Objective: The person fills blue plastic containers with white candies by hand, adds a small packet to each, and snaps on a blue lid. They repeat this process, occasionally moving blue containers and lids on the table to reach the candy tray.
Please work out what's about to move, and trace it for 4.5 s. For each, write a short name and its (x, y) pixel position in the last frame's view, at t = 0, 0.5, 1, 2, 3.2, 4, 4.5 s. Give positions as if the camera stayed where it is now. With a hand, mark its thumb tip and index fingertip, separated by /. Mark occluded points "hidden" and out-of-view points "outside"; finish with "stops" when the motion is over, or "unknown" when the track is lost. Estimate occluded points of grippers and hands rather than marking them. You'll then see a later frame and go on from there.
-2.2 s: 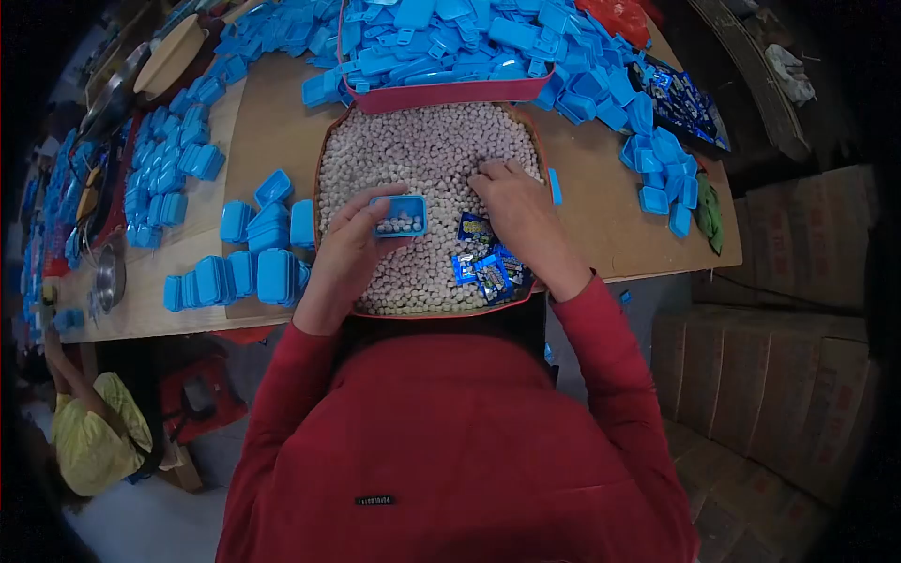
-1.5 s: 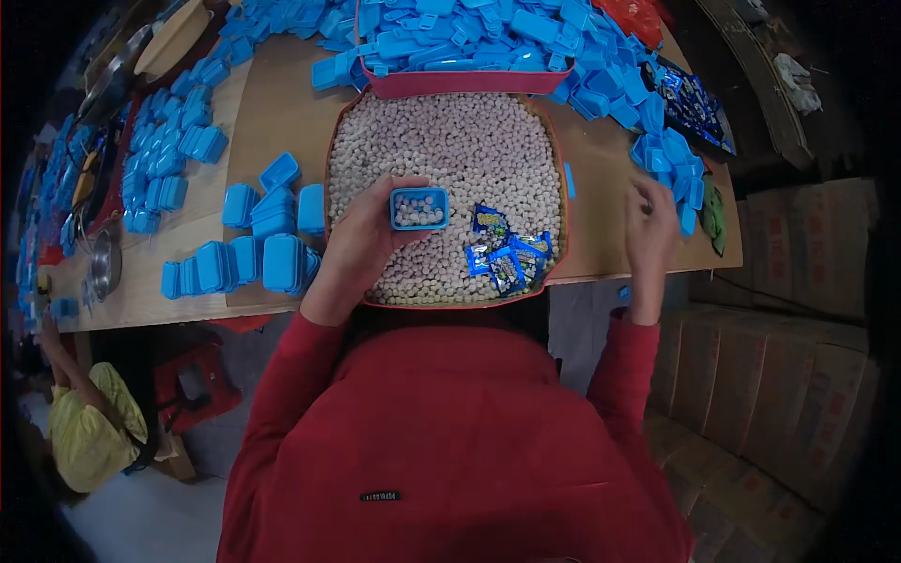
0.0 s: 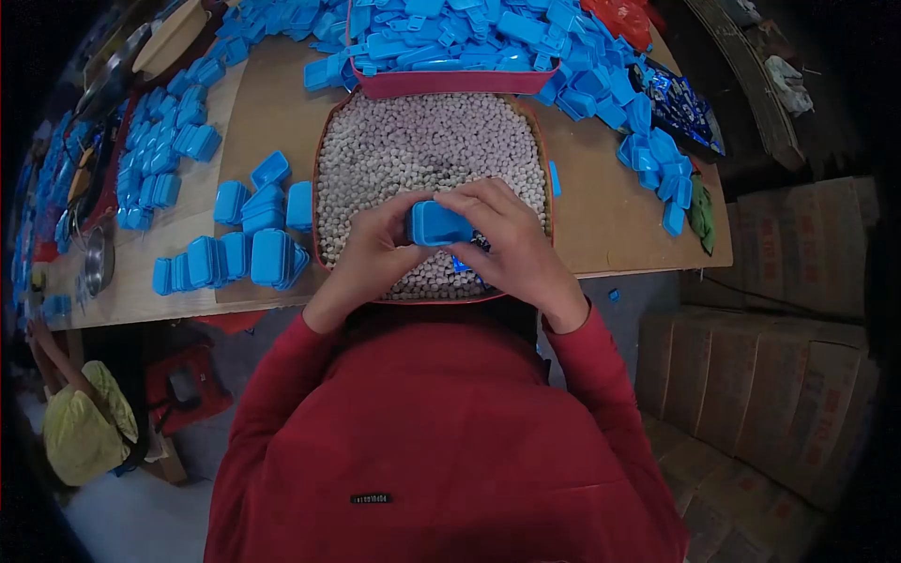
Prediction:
blue plastic container: (431, 225) (415, 219) (402, 209) (410, 208) (408, 211) (392, 211) (416, 204)
blue plastic insert tray: (443, 221) (416, 208) (403, 204) (410, 203) (409, 206) (391, 208) (415, 201)
small blue foil packet: hidden hidden (477, 219) (468, 219) (410, 207) (396, 209) (417, 202)
blue lid with tabs: hidden hidden hidden hidden hidden (452, 181) (476, 180)
left hand: (435, 247)/(437, 197) (410, 213)/(420, 188) (396, 202)/(406, 181) (408, 194)/(415, 181) (372, 183)/(412, 181) (400, 199)/(402, 187) (423, 235)/(417, 175)
right hand: (457, 242)/(443, 200) (433, 230)/(428, 180) (483, 226)/(481, 201) (473, 215)/(467, 197) (515, 60)/(528, 54) (466, 191)/(467, 170) (487, 199)/(487, 174)

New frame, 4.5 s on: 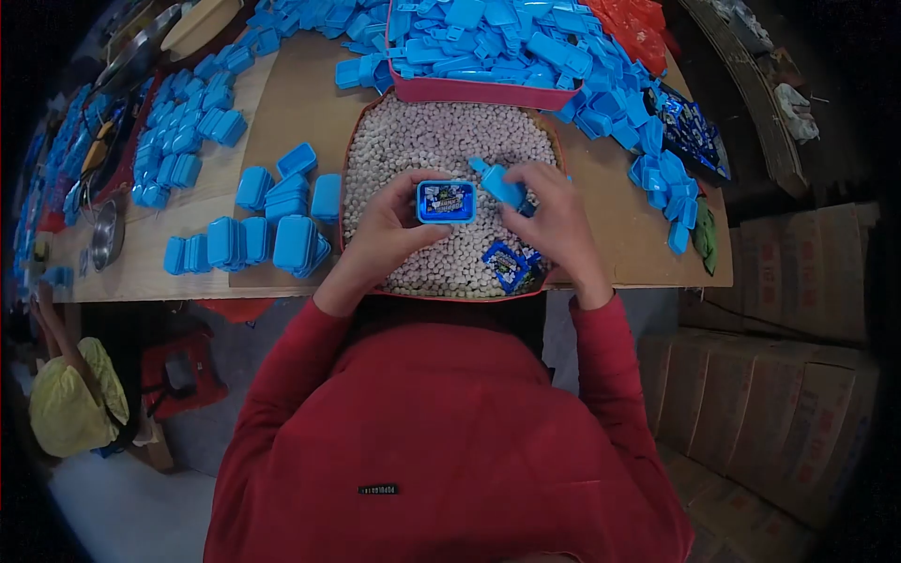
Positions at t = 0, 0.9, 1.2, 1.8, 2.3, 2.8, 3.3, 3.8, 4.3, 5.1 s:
blue plastic container: (445, 203) (459, 208) (462, 215) (468, 194) (482, 206) (484, 198) (458, 222) (467, 252) (478, 232) (455, 231)
blue plastic insert tray: (445, 200) (459, 211) (460, 216) (465, 200) (479, 210) (478, 207) (455, 226) (464, 257) (475, 239) hidden
blue lid with tabs: (501, 186) (459, 216) (461, 222) (467, 214) (476, 217) (481, 223) (459, 236) (463, 269) (476, 251) (454, 242)
left hand: (450, 233)/(448, 176) (448, 234)/(456, 186) (451, 240)/(461, 192) (450, 222)/(452, 171) (497, 223)/(496, 186) (482, 233)/(454, 164) (481, 242)/(471, 205) (480, 264)/(479, 223) (489, 259)/(511, 177) (463, 251)/(474, 199)
right hand: (509, 205)/(512, 181) (469, 218)/(469, 186) (471, 226)/(463, 196) (465, 228)/(488, 171) (474, 231)/(504, 194) (473, 240)/(508, 188) (463, 251)/(481, 218) (504, 261)/(511, 254) (502, 266)/(511, 233) (489, 241)/(490, 233)

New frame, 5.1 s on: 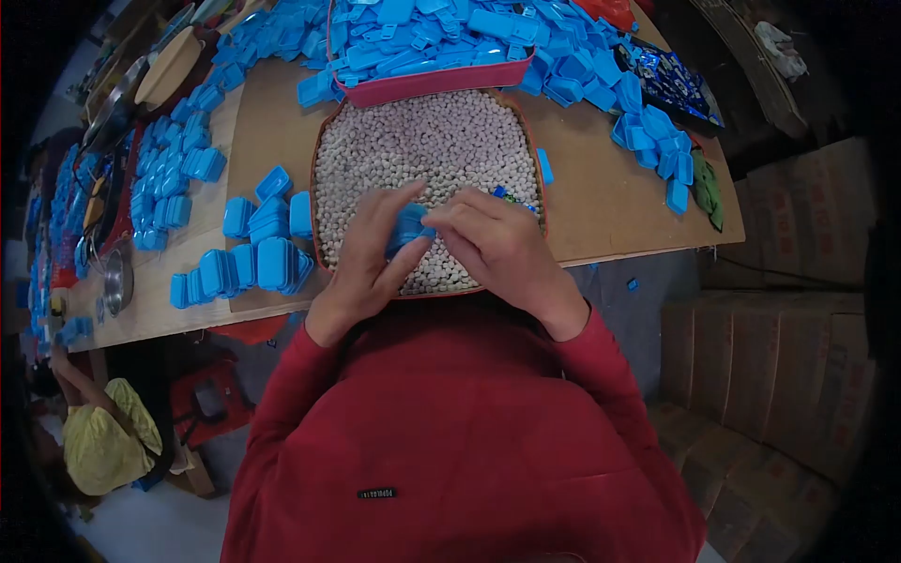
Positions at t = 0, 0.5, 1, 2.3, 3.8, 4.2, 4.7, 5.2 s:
blue plastic container: (407, 228) (416, 242) (433, 229) (238, 265) (215, 308) stops
blue lid with tabs: (407, 239) (412, 251) (425, 236) (251, 267) (210, 308) stops
blue plastic container: (545, 166) (545, 166) (545, 166) (560, 173) (467, 184) (390, 215) stops
left hand: (424, 246)/(423, 192) (436, 242)/(434, 215) (452, 237)/(450, 186) (229, 225)/(239, 222) (283, 237)/(277, 225) (384, 202)/(395, 171) (379, 197)/(398, 183) (371, 190)/(395, 176)
right hand: (444, 232)/(441, 223) (454, 237)/(459, 236) (461, 232)/(457, 215) (551, 194)/(561, 161) (461, 218)/(464, 157) (458, 198)/(442, 168) (429, 200)/(419, 189) (398, 193)/(385, 162)

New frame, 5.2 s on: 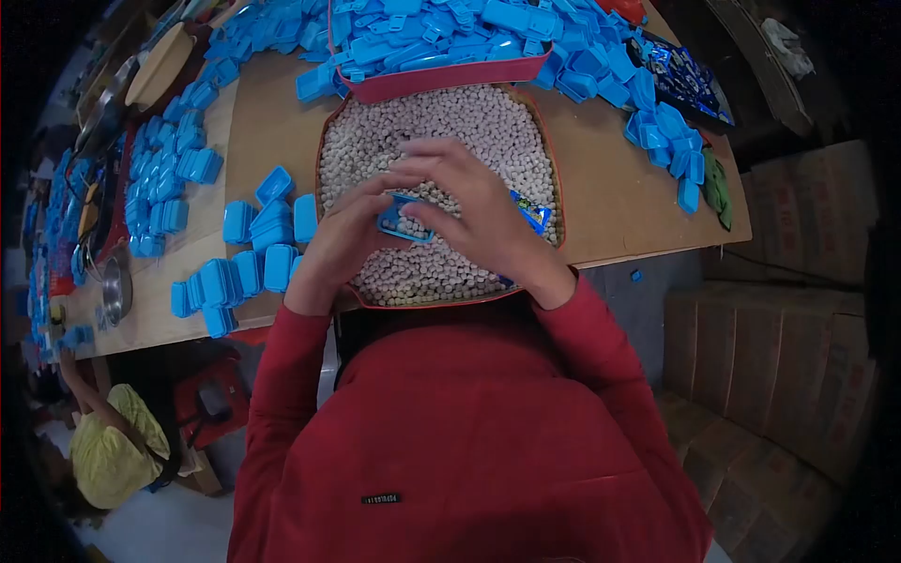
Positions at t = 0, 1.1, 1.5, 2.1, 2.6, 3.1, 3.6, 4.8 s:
blue plastic container: (405, 218) (435, 215) (424, 227) (434, 218) (445, 226) (444, 234) (417, 216) (408, 226)
blue plastic insert tray: (688, 196) (688, 196) (677, 197) (600, 200) (570, 199) (456, 235) (419, 211) (406, 224)
small blue foil packet: hidden hidden (512, 228) (512, 228) (512, 228) (511, 228) (510, 227) (409, 227)
left hand: (383, 195)/(407, 179) (412, 190)/(442, 194) (426, 217)/(437, 206) (433, 245)/(434, 198) (447, 251)/(450, 208) (444, 259)/(449, 204) (408, 209)/(421, 192) (424, 223)/(421, 201)
right hand: (416, 203)/(402, 171) (448, 199)/(444, 177) (670, 195)/(685, 189) (587, 214)/(600, 175) (565, 226)/(569, 190) (472, 255)/(456, 212) (508, 227)/(505, 199) (545, 24)/(557, 24)

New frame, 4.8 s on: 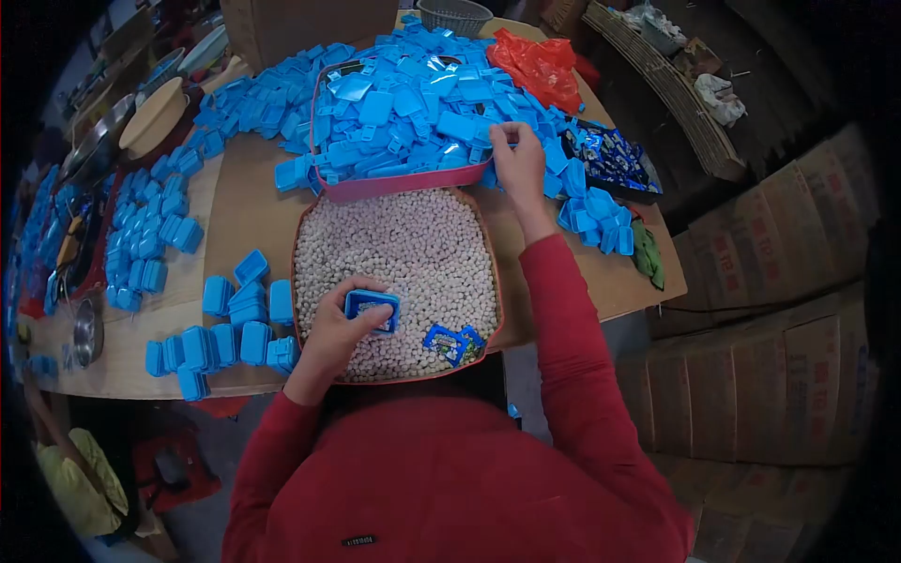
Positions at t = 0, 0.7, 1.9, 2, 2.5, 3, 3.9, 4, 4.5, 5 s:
blue plastic container: (372, 312) (363, 302) (392, 304) (393, 303) (389, 304) (391, 297) (389, 292) (392, 285) (382, 311) (378, 322)
blue plastic insert tray: (372, 310) (350, 303) (387, 305) (387, 305) (382, 306) (389, 304) (393, 301) (398, 295) (392, 313) (387, 333)
blue lid with tabs: hidden (407, 262) (389, 299) (393, 297) (387, 301) (392, 307) (385, 302) (388, 295) (380, 317) (379, 334)
left hand: (385, 310)/(382, 291) (364, 297)/(365, 283) (396, 323)/(388, 281) (395, 322)/(387, 280) (386, 320)/(387, 283) (382, 316)/(383, 280) (406, 303)/(399, 274) (406, 301)/(395, 261) (374, 332)/(393, 280) (398, 329)/(385, 298)
right hand: (488, 133)/(498, 131) (421, 265)/(418, 253) (409, 319)/(400, 300) (412, 318)/(397, 297) (406, 324)/(386, 301) (403, 303)/(394, 274) (392, 319)/(409, 278) (390, 316)/(409, 272) (392, 348)/(379, 335) (412, 322)/(411, 318)

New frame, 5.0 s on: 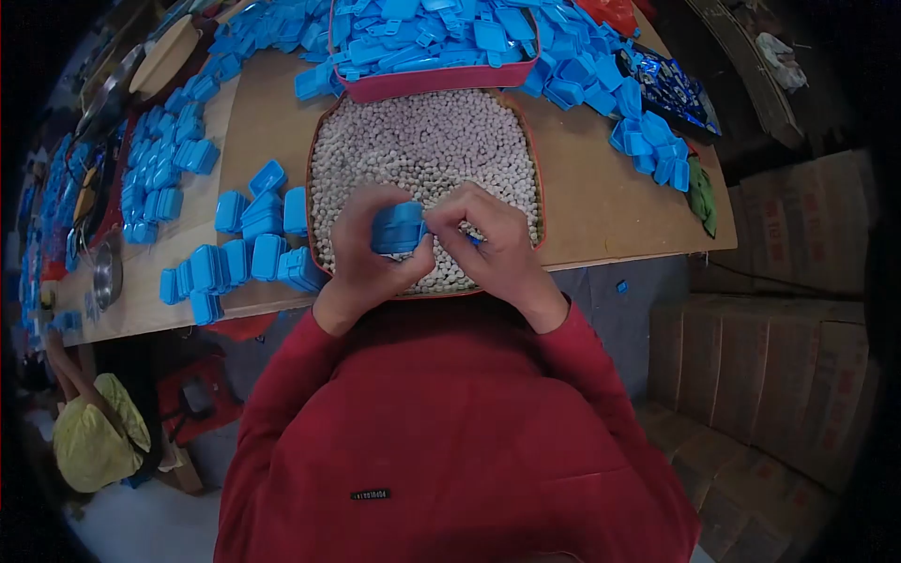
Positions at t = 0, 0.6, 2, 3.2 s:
blue plastic container: (398, 228) (412, 222) (168, 305) (168, 305)
blue lid with tabs: (398, 242) (412, 229) (164, 308) (164, 308)
blue plastic container: hidden hidden (417, 194) (397, 225)
left hand: (421, 237)/(405, 197) (431, 230)/(421, 197) (138, 300)/(127, 298) (374, 210)/(394, 200)
right hand: (437, 228)/(435, 222) (523, 141)/(529, 126) (434, 218)/(436, 197) (432, 205)/(419, 193)

